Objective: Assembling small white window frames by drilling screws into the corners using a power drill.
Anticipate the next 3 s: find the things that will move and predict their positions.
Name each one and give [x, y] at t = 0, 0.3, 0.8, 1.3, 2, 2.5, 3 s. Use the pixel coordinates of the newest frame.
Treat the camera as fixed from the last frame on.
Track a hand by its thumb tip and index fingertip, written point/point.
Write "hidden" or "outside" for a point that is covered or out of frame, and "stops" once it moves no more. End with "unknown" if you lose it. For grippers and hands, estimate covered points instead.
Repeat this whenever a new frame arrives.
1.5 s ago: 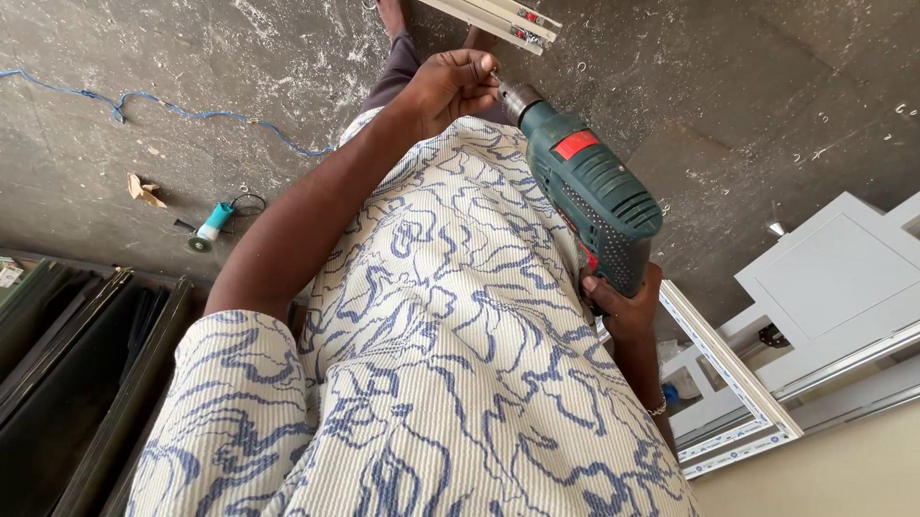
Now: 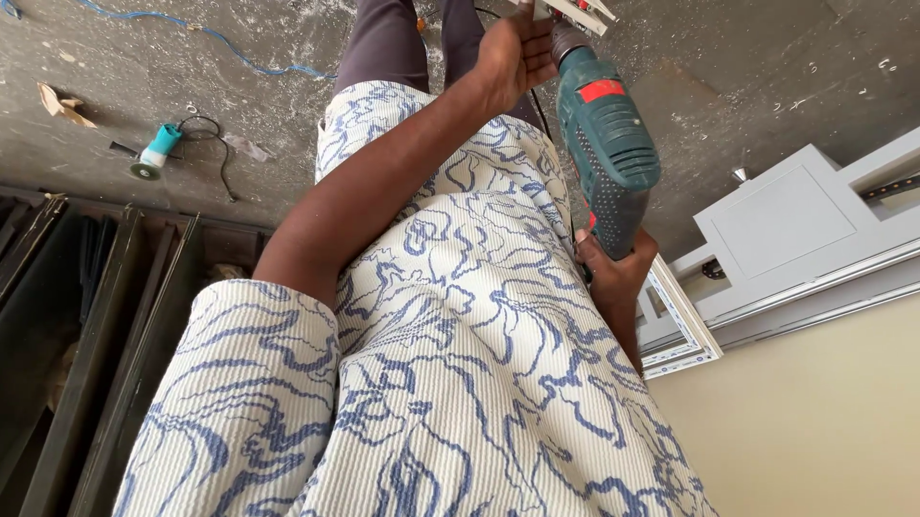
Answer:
teal power drill: [607, 144] [605, 145] [605, 146] [618, 150] [611, 151] [587, 158] [583, 152]
small white window frame: [572, 13] [572, 13] [572, 13] [572, 13] [504, 0] outside outside
left hand: [525, 3]/[560, 24] [532, 8]/[566, 31] [534, 8]/[568, 33] [532, 10]/[565, 35] [532, 14]/[504, 13] [529, 29]/outside [523, 45]/[494, 12]
right hand: [582, 234]/[591, 235] [580, 235]/[590, 232] [582, 236]/[592, 234] [594, 235]/[604, 233] [593, 234]/[612, 228] [573, 236]/[592, 225] [578, 226]/[593, 214]

